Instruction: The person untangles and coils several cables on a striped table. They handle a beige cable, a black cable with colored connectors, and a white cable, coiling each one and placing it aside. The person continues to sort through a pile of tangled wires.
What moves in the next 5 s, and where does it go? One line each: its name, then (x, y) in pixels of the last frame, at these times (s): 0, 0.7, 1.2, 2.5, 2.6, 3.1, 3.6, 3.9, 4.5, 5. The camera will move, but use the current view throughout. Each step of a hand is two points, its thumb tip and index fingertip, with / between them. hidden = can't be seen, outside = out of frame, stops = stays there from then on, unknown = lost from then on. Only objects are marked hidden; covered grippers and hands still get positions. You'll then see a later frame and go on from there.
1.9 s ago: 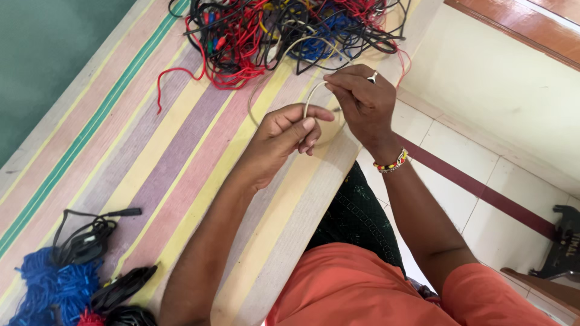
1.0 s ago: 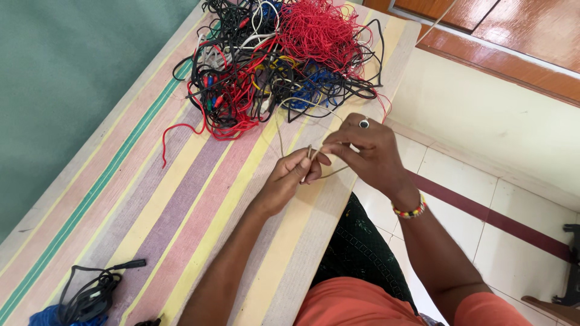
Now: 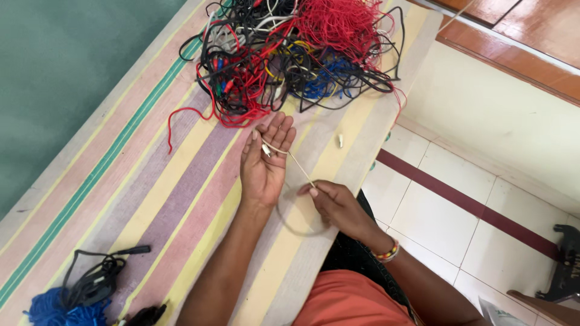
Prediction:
beige USB cable: (285, 154) (321, 167) (288, 172) (319, 169) (318, 172) (317, 175) (305, 163) (306, 162) (317, 174) (315, 171)
left hand: (255, 130)/(265, 128) (317, 179)/(323, 186) (262, 149)/(276, 149) (309, 163)/(320, 171) (312, 166)/(320, 168) (306, 164)/(315, 166) (282, 151)/(290, 155) (284, 149)/(292, 154) (305, 161)/(312, 167) (304, 160)/(312, 166)
right hand: (310, 190)/(299, 196) (337, 160)/(335, 153) (311, 203)/(302, 208) (327, 159)/(319, 157) (326, 159)/(318, 158) (323, 162)/(314, 162) (349, 174)/(355, 170) (326, 238)/(326, 223) (332, 188)/(323, 177) (320, 181)/(321, 166)

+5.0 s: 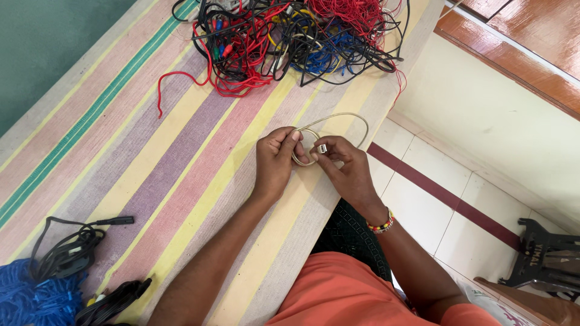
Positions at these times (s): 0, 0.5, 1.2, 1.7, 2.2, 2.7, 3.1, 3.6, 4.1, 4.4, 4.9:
beige USB cable: (308, 145) (291, 143) (295, 160) (310, 145) (312, 148) (305, 144) (303, 143) (312, 149) (298, 142) (304, 144) (318, 140)
left hand: (297, 133)/(305, 140) (279, 129)/(286, 135) (303, 137)/(312, 141) (305, 140)/(313, 137) (308, 140)/(314, 144) (301, 134)/(305, 140) (301, 135)/(303, 140) (304, 138)/(307, 138) (294, 129)/(300, 125) (296, 131)/(303, 129) (302, 140)/(319, 119)
right hand: (312, 156)/(314, 140) (286, 263)/(277, 257) (299, 143)/(294, 134) (334, 108)/(332, 101) (320, 138)/(311, 129) (322, 161)/(313, 136) (314, 178)/(308, 169) (365, 158)/(360, 156) (355, 149)/(356, 142) (336, 145)/(334, 137) (329, 142)/(323, 134)

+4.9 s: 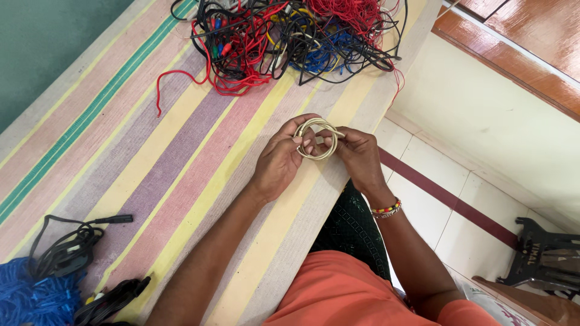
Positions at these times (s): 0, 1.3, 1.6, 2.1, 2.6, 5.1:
beige USB cable: (317, 139) (313, 142) (311, 138) (309, 134) (300, 144) (77, 154)
black cable with colored connectors: (219, 39) (219, 39) (219, 39) (219, 39) (219, 39) (330, 77)
left hand: (301, 138)/(318, 118) (303, 139)/(310, 128) (300, 137)/(307, 126) (301, 136)/(305, 124) (297, 136)/(300, 128) outside
right hand: (328, 141)/(321, 133) (330, 147)/(323, 143) (327, 150)/(334, 123) (310, 156)/(306, 139) (301, 182)/(298, 179) (306, 65)/(307, 46)

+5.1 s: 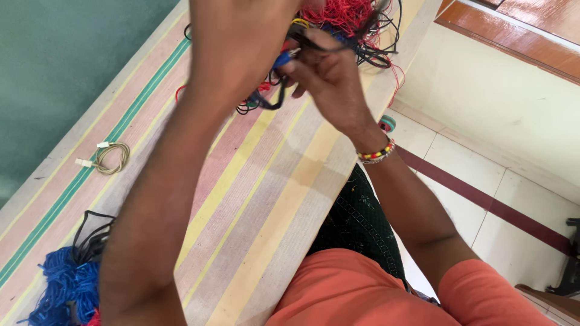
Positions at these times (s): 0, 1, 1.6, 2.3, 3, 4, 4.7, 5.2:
black cable with colored connectors: (288, 68) (316, 120) (307, 85) (293, 120) (317, 122) (320, 136) (327, 131) (319, 117)
left hand: outside (238, 76)/(225, 62) (260, 93)/(236, 71) (229, 39)/(241, 44) (218, 94)/(232, 58) (257, 92)/(261, 83) (260, 84)/(272, 57) (265, 140)/(258, 86)
right hand: (287, 64)/(287, 47) (361, 101)/(338, 110) (308, 36)/(300, 36) (282, 93)/(277, 92) (320, 74)/(318, 80) (306, 92)/(302, 82) (336, 49)/(336, 61) (296, 93)/(284, 81)

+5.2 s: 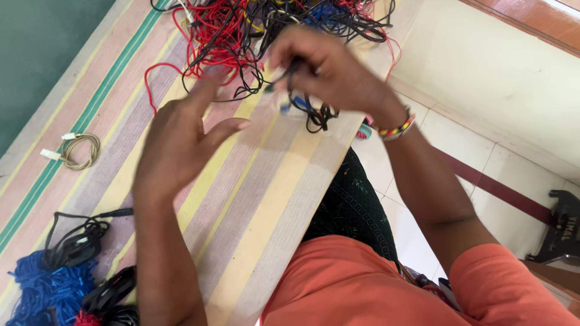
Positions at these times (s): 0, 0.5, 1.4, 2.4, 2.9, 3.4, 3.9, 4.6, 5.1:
black cable with colored connectors: (313, 107) (286, 150) (309, 159) (303, 128) (299, 126) (302, 130) (315, 122) (309, 111) (307, 114)
left hand: (254, 132)/(242, 72) (254, 170)/(255, 143) (303, 165)/(292, 142) (286, 115)/(285, 116) (291, 116)/(294, 110) (292, 129)/(299, 119) (275, 117)/(292, 104) (287, 111)/(296, 107) (274, 107)/(282, 106)
right hand: (285, 79)/(272, 66) (306, 152)/(293, 135) (314, 151)/(312, 147) (386, 97)/(375, 91) (301, 126)/(297, 102) (314, 115)/(311, 111) (343, 92)/(342, 97) (357, 94)/(351, 96) (337, 115)/(352, 109)

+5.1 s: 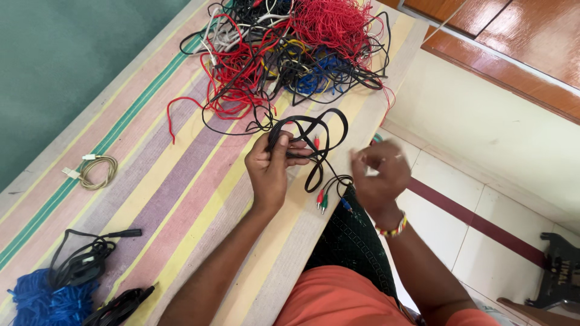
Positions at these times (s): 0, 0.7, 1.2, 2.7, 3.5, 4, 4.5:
black cable with colored connectors: (313, 145) (297, 145) (310, 156) (306, 166) (305, 152) (324, 145) (295, 144)
left hand: (283, 136)/(290, 135) (255, 121)/(262, 115) (285, 129)/(293, 132) (305, 153)/(301, 148) (257, 132)/(261, 131) (302, 132)/(311, 103) (235, 135)/(247, 135)
right hand: (341, 148)/(355, 143) (393, 158)/(372, 160) (352, 154)/(348, 149) (299, 177)/(305, 164) (328, 163)/(325, 158) (320, 112)/(310, 105) (357, 131)/(348, 122)

